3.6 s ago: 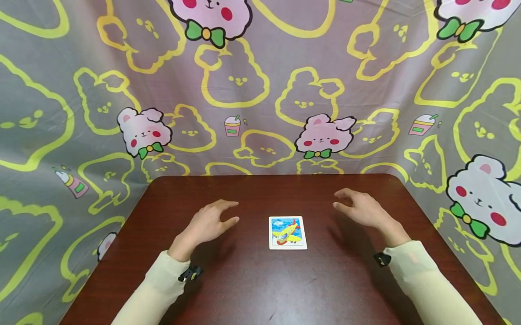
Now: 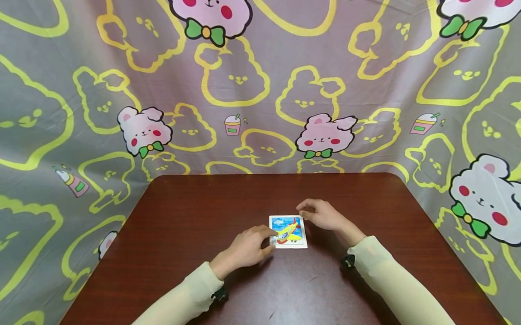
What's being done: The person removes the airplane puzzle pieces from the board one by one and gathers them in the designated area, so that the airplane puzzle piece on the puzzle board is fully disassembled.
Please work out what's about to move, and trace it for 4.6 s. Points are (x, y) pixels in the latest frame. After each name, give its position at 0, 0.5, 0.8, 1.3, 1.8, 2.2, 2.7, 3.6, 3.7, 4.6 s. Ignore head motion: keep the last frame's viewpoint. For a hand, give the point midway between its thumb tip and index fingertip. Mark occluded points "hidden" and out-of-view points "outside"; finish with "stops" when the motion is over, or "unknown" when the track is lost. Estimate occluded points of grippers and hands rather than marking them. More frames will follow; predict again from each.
left hand: (276, 241) (279, 245) (280, 246) (280, 248) stops
right hand: (299, 212) (292, 214) (288, 216) (284, 216) (280, 217) stops

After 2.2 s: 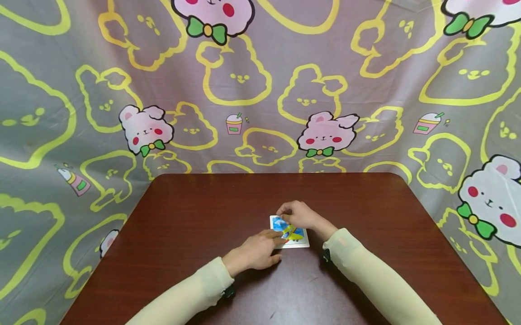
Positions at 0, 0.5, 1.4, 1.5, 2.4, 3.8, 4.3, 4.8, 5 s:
blue puzzle piece with white cloud: (278, 222) (278, 222) (277, 221) (277, 220) (278, 220) (299, 215) (310, 215) stops
right hand: (279, 217) (279, 217) (278, 218) (278, 218) (278, 219) (300, 213) (310, 213) stops

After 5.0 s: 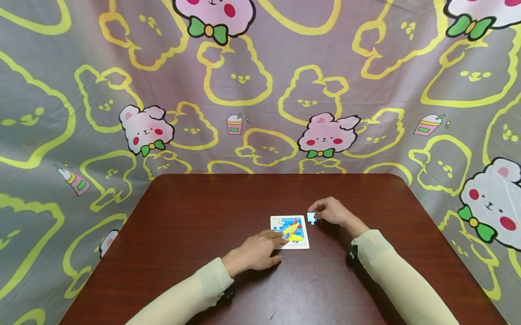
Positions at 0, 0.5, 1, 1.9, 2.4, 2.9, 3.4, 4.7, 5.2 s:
blue sky puzzle piece: (288, 221) (288, 221) (288, 221) (288, 221) (288, 222) (288, 221) (288, 221) (292, 218) (300, 218)
right hand: (312, 215) (310, 213) (299, 214) (289, 218) (288, 218) (289, 218) (289, 218) (292, 215) (301, 215)

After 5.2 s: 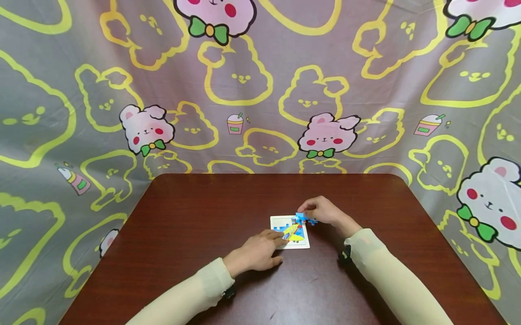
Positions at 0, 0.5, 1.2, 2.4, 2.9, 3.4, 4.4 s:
blue sky puzzle piece: (300, 218) (313, 215) (325, 215) stops
right hand: (301, 214) (314, 212) (327, 211) (323, 212) (313, 212) (304, 215) (299, 218)

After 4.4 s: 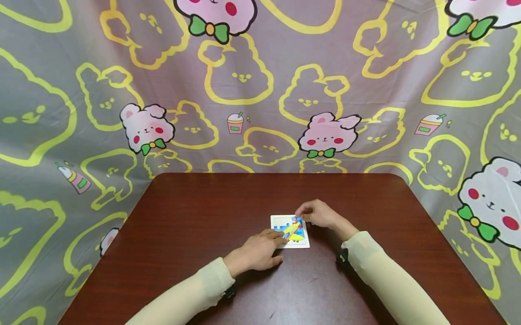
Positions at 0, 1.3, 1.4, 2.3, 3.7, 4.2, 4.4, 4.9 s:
puzzle piece with red airplane tail: (297, 220) (297, 220) (297, 219) (306, 216) (334, 214) (340, 214) stops
right hand: (299, 218) (298, 219) (299, 218) (308, 213) (336, 210) (342, 210) stops

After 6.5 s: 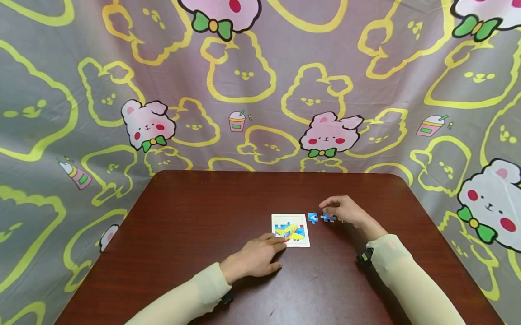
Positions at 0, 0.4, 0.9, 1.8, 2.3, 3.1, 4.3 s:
right hand: (322, 209) (312, 213) (300, 217) (285, 224) stops

